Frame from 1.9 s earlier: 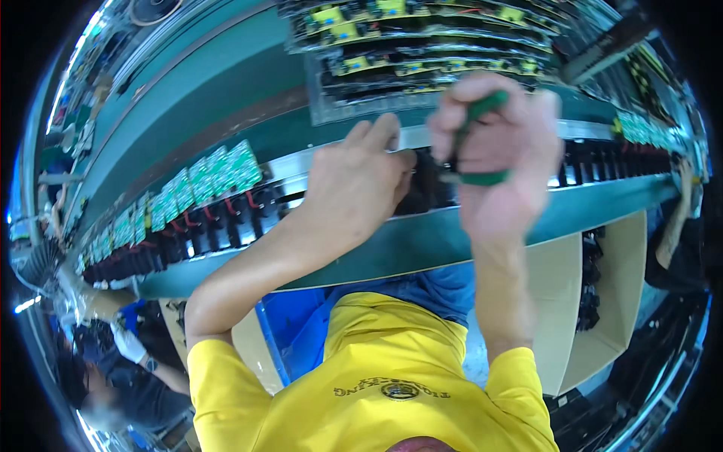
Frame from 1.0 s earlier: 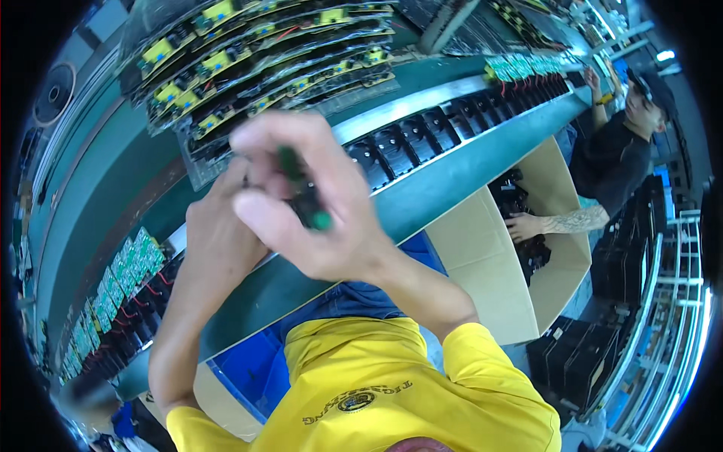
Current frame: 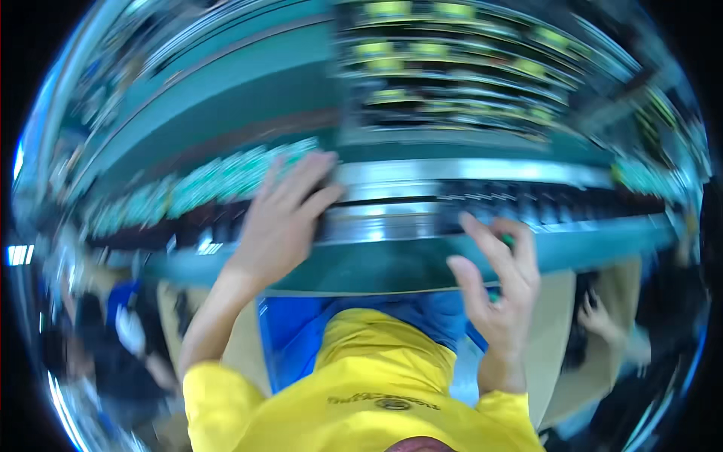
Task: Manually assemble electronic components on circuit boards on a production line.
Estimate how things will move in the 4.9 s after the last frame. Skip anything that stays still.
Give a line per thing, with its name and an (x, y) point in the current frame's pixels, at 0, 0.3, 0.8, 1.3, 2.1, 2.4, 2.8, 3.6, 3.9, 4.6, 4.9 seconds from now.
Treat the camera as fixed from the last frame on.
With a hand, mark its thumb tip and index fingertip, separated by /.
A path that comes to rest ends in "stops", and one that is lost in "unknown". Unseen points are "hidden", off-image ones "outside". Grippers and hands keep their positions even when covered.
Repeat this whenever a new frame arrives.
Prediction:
green-handled pliers: (500, 266) hidden hidden hidden (347, 251) (353, 261) (382, 279) (344, 312) (307, 285) (310, 287) (327, 294)
row of black adapter housings: (542, 205) (525, 201) (513, 202) (495, 206) (503, 202) stops
bunch of green boards wired to black housings: (633, 189) (632, 186) (619, 184) (594, 179) (593, 185) (583, 181) (590, 183) (302, 181) (201, 206) (184, 217) (189, 214)
black adapter housing: (451, 205) (451, 205) (395, 210) (339, 218) (361, 211) stops
black adapter housing: hidden (473, 206) (420, 207) (390, 212) stops
left hand: (308, 216)/(338, 184) (379, 250)/(406, 211) (415, 237)/(423, 189) (369, 241)/(364, 194) (348, 250)/(340, 209) (359, 270)/(345, 228) (382, 269)/(372, 228) (355, 278)/(318, 262) (320, 269)/(285, 254) (322, 269)/(288, 247) (349, 276)/(300, 234)
right hand: (455, 263)/(464, 224) (621, 204)/(635, 199) (624, 203)/(635, 195) (625, 207)/(635, 192) (587, 198)/(589, 140) (581, 197)/(576, 141) (583, 193)/(580, 150) (299, 170)/(312, 119) (191, 204)/(208, 161) (173, 208)/(171, 158) (287, 381)/(278, 224)

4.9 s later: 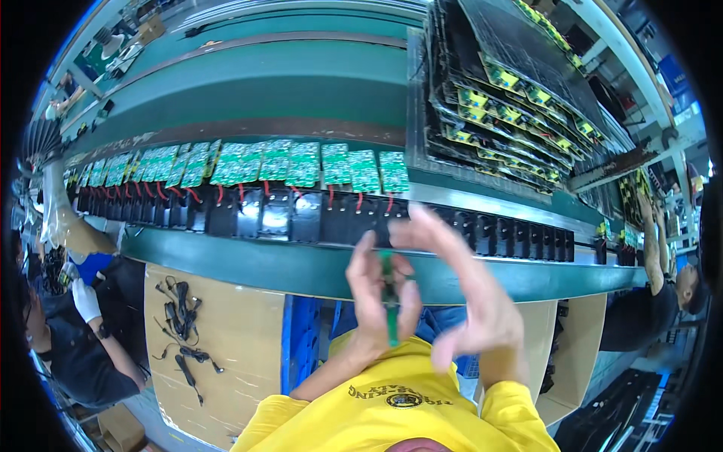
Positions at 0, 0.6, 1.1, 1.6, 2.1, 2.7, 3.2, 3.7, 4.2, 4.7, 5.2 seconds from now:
green-handled pliers: (390, 296) (527, 327) (522, 318) (525, 314) (542, 310) (596, 242) (558, 246) (470, 262) (453, 262) (454, 263) (491, 210)
small wired circuit board: (393, 172) (394, 167) (347, 167) (319, 164) stops
small wired circuit board: hidden hidden hidden hidden hidden (589, 181) (488, 238) (408, 201) (398, 200) (403, 202) (398, 211)
black adapter housing: (446, 224) (446, 224) (446, 224) (446, 224) (446, 224) (446, 224) (440, 225) (434, 227) (425, 228) (425, 228) (434, 230)
left hand: (411, 282)/(373, 235) (402, 220)/(434, 181) (358, 227)/(386, 189) (367, 208)/(398, 168) (565, 53)/(573, 46) (576, 184)/(614, 151) (512, 264)/(507, 248) (422, 213)/(419, 211) (410, 210)/(406, 208) (412, 212)/(409, 209) (405, 211)/(413, 212)
right hand: (416, 367)/(406, 218) (543, 299)/(537, 297) (532, 290)/(525, 289) (549, 282)/(532, 283) (555, 296)/(534, 294) (571, 232)/(605, 203) (528, 242)/(526, 239) (444, 258)/(451, 246) (437, 257)/(441, 243) (438, 258)/(443, 240) (524, 182)/(490, 170)

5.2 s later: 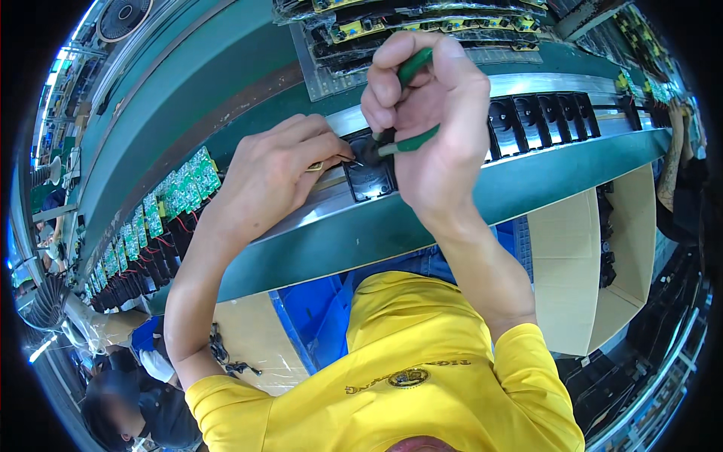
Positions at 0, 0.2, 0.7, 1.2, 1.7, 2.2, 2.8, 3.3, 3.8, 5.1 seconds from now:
green-handled pliers: (404, 119) (387, 115) (373, 120) (422, 191) (421, 193) (420, 192) (420, 194) (419, 193) (419, 194) hidden
small wired circuit board: (315, 165) (315, 166) (324, 168) (320, 164) (329, 159) (329, 158) (336, 158) (338, 158) (335, 157) hidden
left hand: (325, 158)/(334, 156) (324, 156)/(337, 154) (330, 157)/(341, 154) (340, 157)/(343, 146) (341, 154)/(344, 147) (340, 153)/(342, 148) (344, 151)/(344, 148) (344, 151)/(345, 149) (341, 152)/(342, 148) (333, 158)/(332, 125)
right hand: (442, 45)/(371, 57) (424, 48)/(368, 59) (386, 51)/(351, 60) (402, 188)/(393, 178) (399, 190)/(391, 179) (398, 190)/(390, 179) (400, 189)/(392, 178) (400, 190)/(393, 179) (400, 191)/(392, 179) (345, 53)/(330, 71)

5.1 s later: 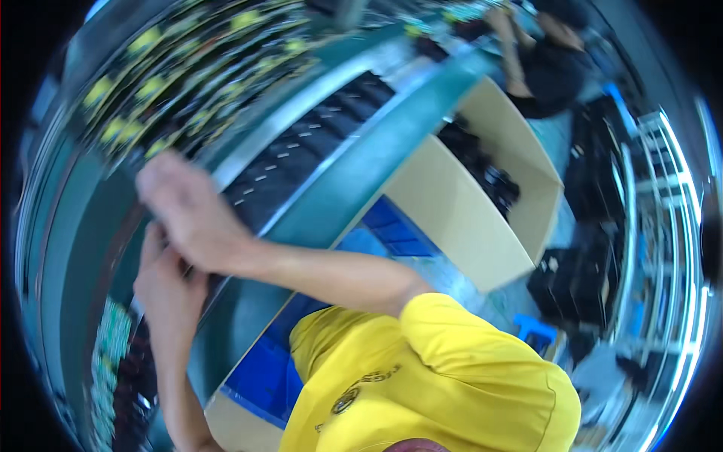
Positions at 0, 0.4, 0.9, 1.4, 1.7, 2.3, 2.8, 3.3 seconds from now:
green-handled pliers: hidden (158, 220) (241, 253) (396, 91) (395, 92) (425, 115) (391, 82) (332, 152)
row of black adapter housings: (311, 136) (311, 136) (311, 136) (324, 141) (318, 150) (324, 145) (324, 134) (324, 134)
small wired circuit board: hidden hidden (174, 214) (127, 302) (126, 296) stops
black adapter housing: hidden hidden (211, 254) (163, 330) (154, 327) stops
small wired circuit board: hidden hidden hidden hidden hidden hidden (278, 48) (238, 231)
left hand: (200, 258)/(186, 231) (191, 264)/(171, 234) (179, 228)/(174, 195) (160, 331)/(154, 304) (113, 199)/(113, 157) outside (279, 71)/outside (268, 249)/(250, 179)
right hand: (153, 184)/(153, 201) (141, 220)/(148, 226) (241, 270)/(240, 266) (370, 95)/(376, 86) (371, 95)/(378, 87) (384, 119)/(385, 100) (327, 95)/(337, 41) (267, 203)/(252, 172)

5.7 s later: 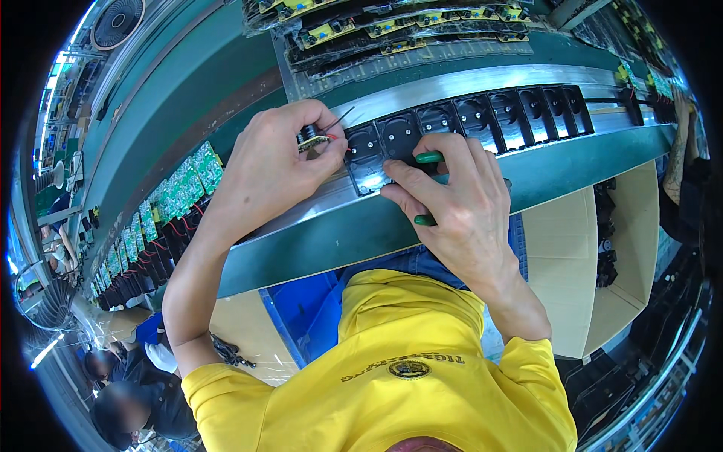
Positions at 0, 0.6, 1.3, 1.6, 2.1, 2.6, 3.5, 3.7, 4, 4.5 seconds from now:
green-handled pliers: (429, 184) (473, 148) (367, 133) (401, 82) (419, 184) (420, 184) (377, 108) (375, 132) (410, 190) (430, 196)
small wired circuit board: (314, 140) (309, 160) (327, 159) (327, 158) (327, 149) (338, 152) (344, 152) (345, 154) (338, 151) (299, 94)
black adapter housing: (366, 159) (368, 163) (368, 163) (368, 163) (370, 158) (371, 159) (368, 166) (368, 166) (368, 166) (335, 168)
left hand: (335, 149)/(328, 146) (327, 158)/(329, 155) (333, 147)/(343, 144) (338, 156)/(342, 144) (345, 145)/(344, 141) (354, 141)/(351, 140) (354, 151)/(351, 149) (354, 150)/(350, 147) (344, 148)/(349, 133) (323, 156)/(351, 105)
right hand: (395, 184)/(396, 168) (431, 142)/(382, 112) (379, 51)/(353, 85) (333, 88)/(326, 43) (394, 183)/(395, 175) (393, 184)/(395, 178) (384, 39)/(350, 59) (373, 47)/(349, 64) (370, 171)/(359, 151) (395, 197)/(385, 161)

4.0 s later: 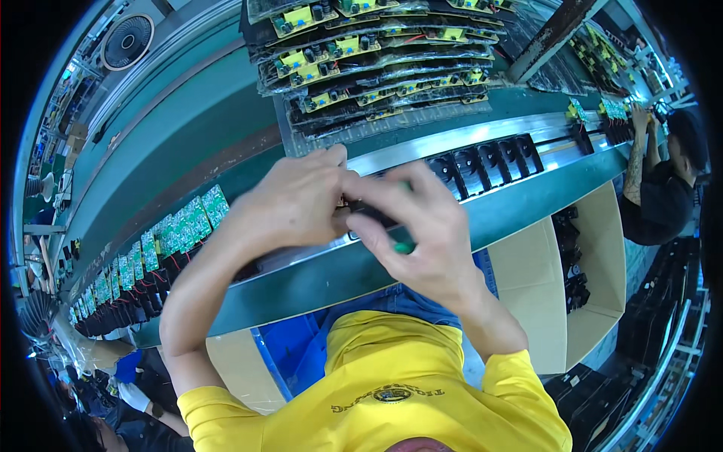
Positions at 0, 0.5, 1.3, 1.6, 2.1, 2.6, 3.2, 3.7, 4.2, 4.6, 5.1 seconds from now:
green-handled pliers: (398, 228) (410, 236) hidden hidden hidden hidden hidden hidden hidden hidden hidden
small wired circuit board: (340, 199) (315, 151) (230, 199) (251, 207) hidden hidden hidden hidden hidden hidden hidden
black adapter housing: (359, 210) (336, 213) (261, 240) (273, 250) hidden hidden hidden hidden hidden hidden hidden
handful of black adapter housings: hidden hidden hidden hidden (535, 292) (535, 292) (529, 278) (531, 286) (536, 289) stops
left hand: (339, 198)/(343, 185) (321, 204)/(348, 162) (252, 238)/(264, 205) (335, 256)/(357, 222) (554, 240)/(548, 226) (495, 247)/(499, 212) (494, 257)/(501, 225) (497, 278)/(513, 255) (506, 285)/(533, 266) (500, 285)/(524, 270) (518, 300)/(532, 272)
right hand: (367, 214)/(360, 198) (381, 239)/(375, 209) (373, 130)/(409, 43) (573, 261)/(583, 258) (550, 296)/(549, 310) (546, 296)/(547, 311) (540, 290)/(532, 300) (542, 289)/(528, 302) (541, 288)/(532, 299) (540, 286)/(529, 295) (542, 278)/(531, 283)

